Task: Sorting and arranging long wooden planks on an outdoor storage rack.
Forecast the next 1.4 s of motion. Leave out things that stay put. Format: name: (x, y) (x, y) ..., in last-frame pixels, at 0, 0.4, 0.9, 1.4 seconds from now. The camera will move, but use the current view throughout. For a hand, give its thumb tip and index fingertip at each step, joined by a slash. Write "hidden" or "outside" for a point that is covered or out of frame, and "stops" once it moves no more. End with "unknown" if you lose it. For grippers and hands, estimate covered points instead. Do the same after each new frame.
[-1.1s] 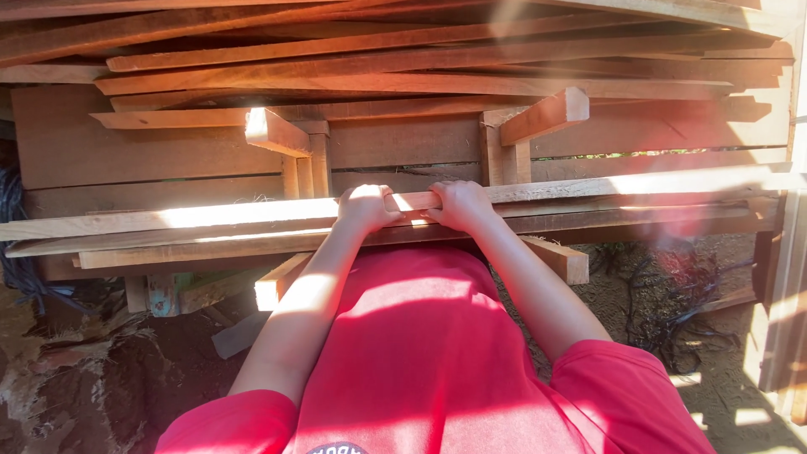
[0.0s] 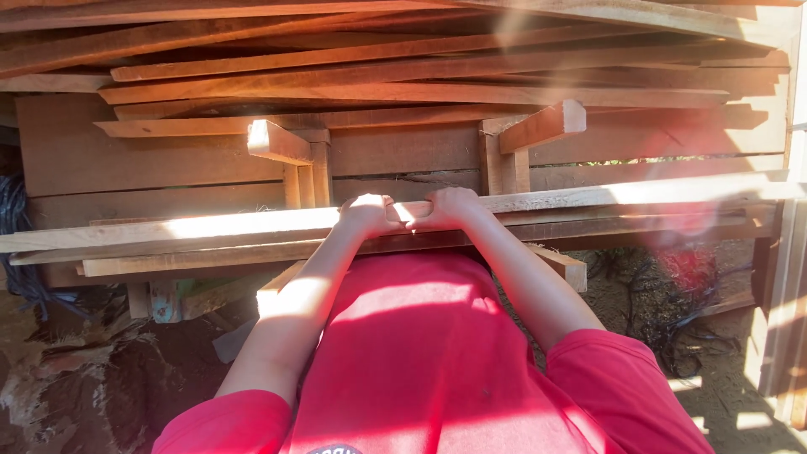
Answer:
left hand: (399, 229)/(389, 208) (393, 224)/(390, 204) (395, 221)/(390, 207) (398, 143)/(385, 146)
right hand: (411, 225)/(428, 205) (418, 220)/(423, 199) (414, 219)/(421, 198) (410, 131)/(418, 114)

